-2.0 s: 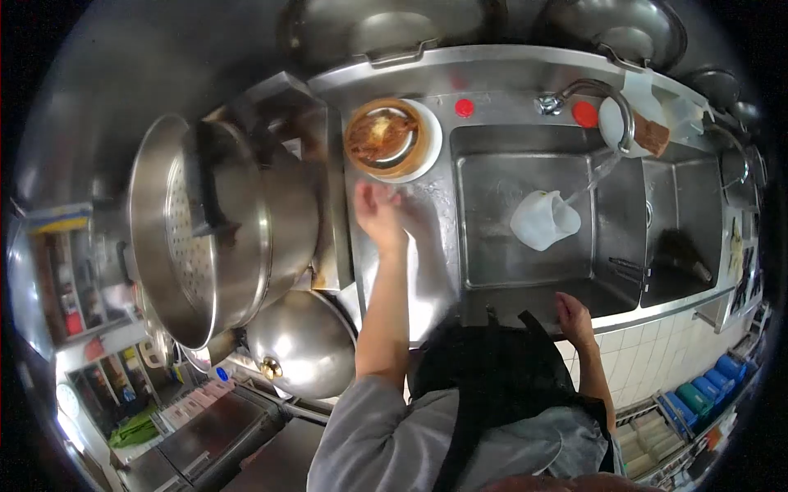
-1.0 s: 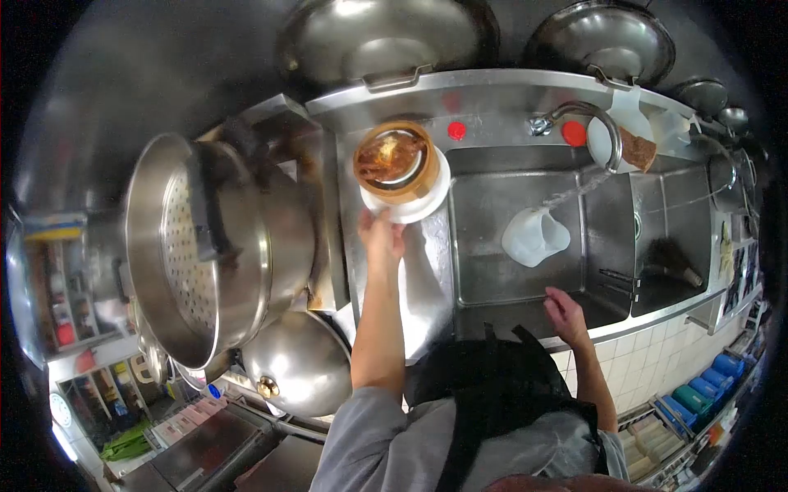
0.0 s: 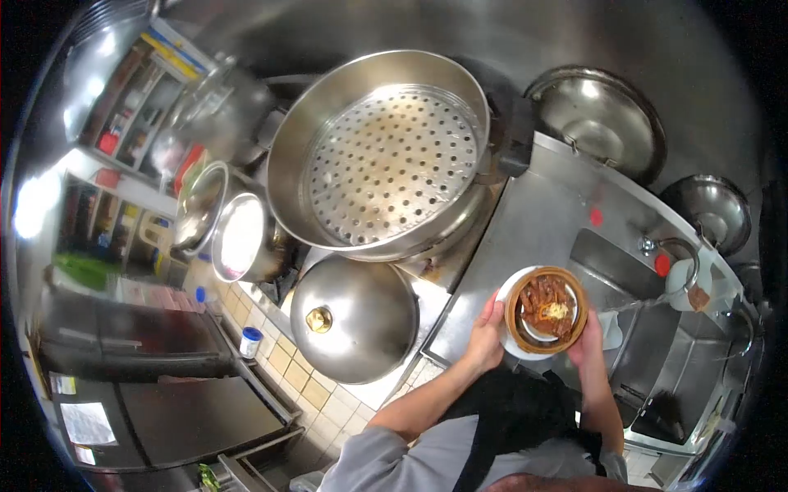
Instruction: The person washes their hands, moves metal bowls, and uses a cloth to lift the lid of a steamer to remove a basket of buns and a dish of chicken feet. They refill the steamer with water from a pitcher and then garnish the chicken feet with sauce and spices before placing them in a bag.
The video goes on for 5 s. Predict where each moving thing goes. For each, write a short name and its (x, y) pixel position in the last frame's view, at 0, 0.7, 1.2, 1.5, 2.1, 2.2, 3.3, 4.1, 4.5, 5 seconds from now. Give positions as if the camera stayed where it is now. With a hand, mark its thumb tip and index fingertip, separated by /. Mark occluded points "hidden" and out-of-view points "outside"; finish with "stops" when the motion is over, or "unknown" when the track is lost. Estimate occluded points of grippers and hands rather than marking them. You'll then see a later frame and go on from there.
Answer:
bamboo basket of chicken feet on a white plate: (545, 310) (561, 324) (585, 344) (594, 351) (599, 348) (598, 346) (599, 359) (588, 368) (593, 372) (620, 434)
perforated metal steamer tier: (379, 155) (379, 155) (377, 148) (390, 152) (390, 159) (384, 154) (401, 165) stops
left hand: (500, 303)/(503, 289) (518, 297)/(524, 287) (549, 150)/(513, 128) (531, 132)/(494, 114) (505, 77)/(473, 59) (497, 71)/(451, 58) (562, 160)/(520, 145) (642, 375)/(637, 352) (638, 288)/(633, 276) (604, 352)/(598, 336)
right hand: (588, 301)/(569, 294) (595, 335)/(579, 318) (618, 362)/(605, 343) (621, 372)/(609, 353) (625, 372)/(614, 353) (625, 370)/(615, 350) (639, 375)/(628, 352) (630, 374)/(613, 355) (632, 390)/(618, 372) (627, 459)/(629, 442)

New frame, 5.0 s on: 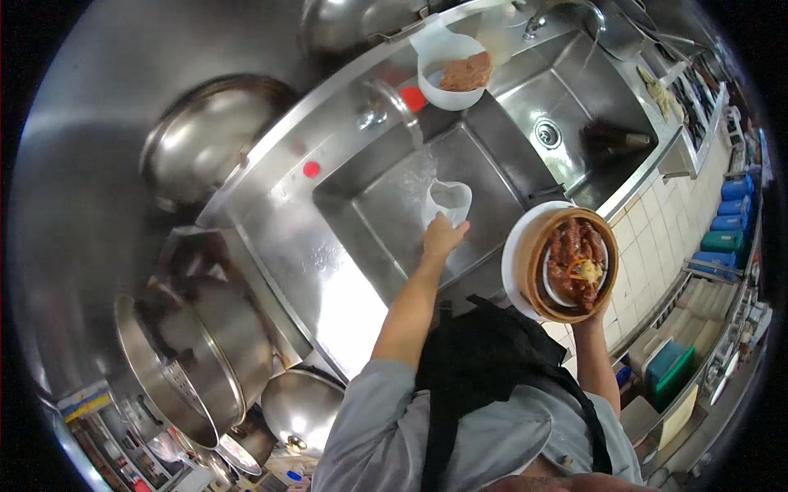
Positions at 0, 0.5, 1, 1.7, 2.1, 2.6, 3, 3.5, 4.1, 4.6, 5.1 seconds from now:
bamboo basket of chicken feet on a white plate: (564, 263) (573, 279) (576, 339) (632, 387) (681, 356) (722, 283) (749, 246) (757, 208) (754, 157) hidden hidden
white plastic pitcher: (447, 204) (431, 186) (433, 186) (433, 186) (433, 186) (433, 186) hidden hidden hidden hidden hidden
left hand: (462, 221)/(444, 216) (439, 196)/(426, 198) (420, 169)/(408, 152) (634, 291)/(632, 257) (696, 328)/(687, 338) (727, 253)/(724, 262) (752, 220)/(750, 231) (759, 190)/(757, 195) (752, 142)/(752, 148) unknown
right hand: (603, 271)/(585, 255) (607, 296)/(590, 273) (592, 364)/(580, 340) (635, 408)/(639, 389) (683, 375)/(683, 358) (726, 300)/(723, 287) (739, 301)/(735, 289) (729, 298)/(728, 291) (753, 207)/(749, 207) (752, 226)/(750, 223) unknown

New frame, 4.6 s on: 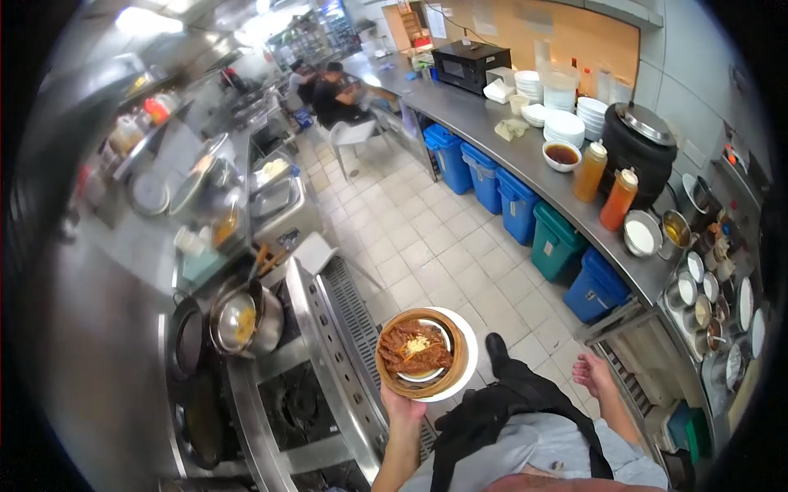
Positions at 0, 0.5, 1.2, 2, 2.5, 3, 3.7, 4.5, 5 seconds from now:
bamboo basket of chicken feet on a white plate: (422, 353) (367, 242) (328, 149) (314, 116) (319, 92) (347, 68) (381, 69) (399, 62) (400, 62)
left hand: (385, 365)/(403, 348) (342, 259)/(354, 249) (311, 160)/(320, 155) (302, 122)/(309, 121) (309, 97)/(316, 97) (339, 73)/(345, 73) (370, 71)/(377, 72) (388, 62)/(392, 67) (405, 31)/(404, 31)
right hand: (588, 352)/(580, 356) (469, 183)/(468, 190) (429, 157)/(430, 164) (368, 102)/(368, 106) (383, 85)/(383, 88) (403, 79)/(403, 82) (406, 72)/(406, 74) (407, 71)/(406, 74) (410, 77)/(408, 80)

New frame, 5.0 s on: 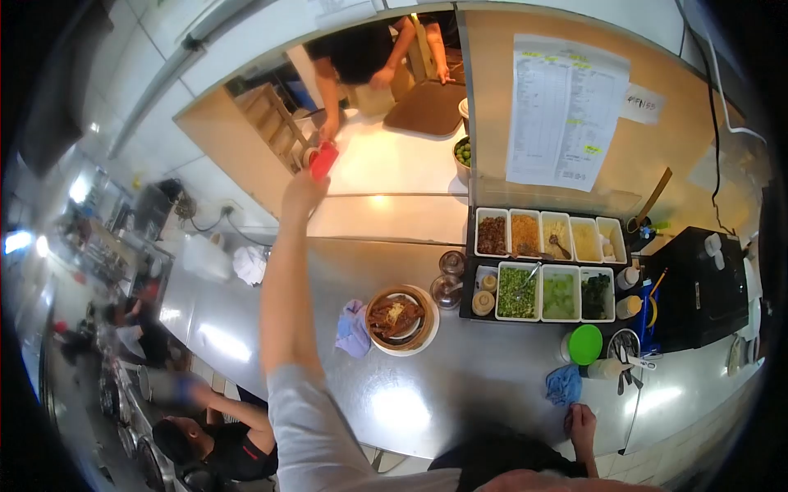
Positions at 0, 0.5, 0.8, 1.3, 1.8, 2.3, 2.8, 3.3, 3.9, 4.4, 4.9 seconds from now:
bamboo basket of chicken feet on a white plate: (400, 319) (400, 319) (400, 319) (400, 319) (400, 319) (400, 319) (400, 319) (400, 319) (400, 319) (398, 317) (390, 283)
purple cloth: (352, 327) (352, 327) (352, 327) (352, 327) (352, 327) (352, 327) (352, 327) (353, 325) (326, 341) stops
left hand: (329, 177)/(313, 177) (324, 150)/(312, 144) (321, 156)/(304, 133) (319, 172)/(302, 162) (321, 163)/(304, 160) (307, 179)/(301, 162) (308, 186)/(295, 181) (361, 344)/(349, 317) (347, 365)/(336, 364) (396, 346)/(403, 344) (390, 319)/(392, 311)

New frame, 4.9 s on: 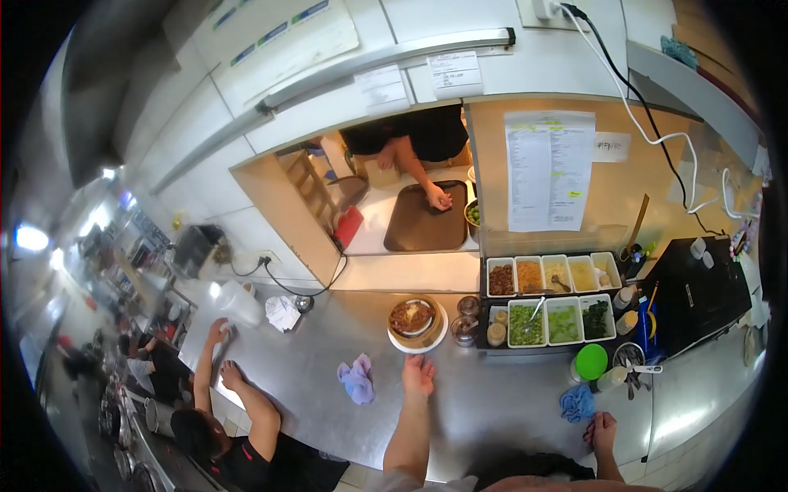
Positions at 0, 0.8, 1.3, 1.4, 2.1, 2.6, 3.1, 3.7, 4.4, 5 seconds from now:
bamboo basket of chicken feet on a white plate: (416, 322) (422, 305) stops
clear plastic bag: hidden (312, 213) (334, 252) (387, 306) (626, 452) hidden hidden (637, 487) (596, 453) (590, 448)
left hand: (416, 356)/(417, 351) (354, 237)/(306, 246) (332, 258)/(332, 255) (399, 310)/(388, 296) (595, 486)/(618, 474) unknown
right hand: (599, 412)/(594, 422) (599, 411)/(594, 421) (597, 419)/(592, 426) (592, 429)/(587, 432) (646, 445)/(642, 437) unknown

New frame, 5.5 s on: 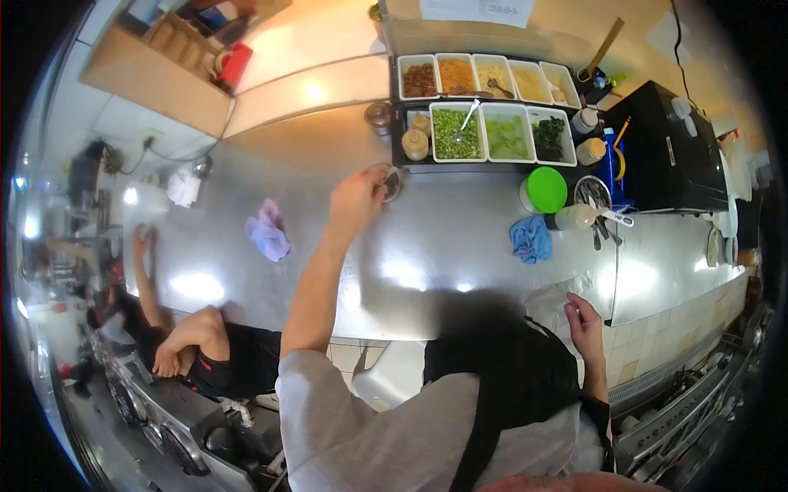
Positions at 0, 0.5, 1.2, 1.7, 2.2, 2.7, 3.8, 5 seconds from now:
clear plastic bag: (554, 303) (560, 303) (562, 302) (535, 289) (524, 284) stops
glass jar of chili sauce: (387, 184) (386, 192) (418, 216) (454, 247) (456, 250) (458, 246) (464, 240) (455, 245)
small clear jar lid: (387, 181) (393, 190) (427, 212) (463, 243) (461, 245) (460, 240) (433, 239) (399, 243)
left hand: (382, 190)/(383, 172) (395, 203)/(381, 170) (430, 240)/(418, 194) (461, 267)/(443, 213) (465, 268)/(448, 222) (466, 264)/(449, 221) (432, 254)/(429, 248) (456, 266)/(432, 239)
right hand: (571, 307)/(572, 296) (575, 316)/(576, 306) (565, 310)/(563, 299) (497, 254)/(495, 244) (494, 251)/(498, 242) (473, 247)/(480, 245) (491, 241)/(495, 240) (477, 257)/(478, 261)

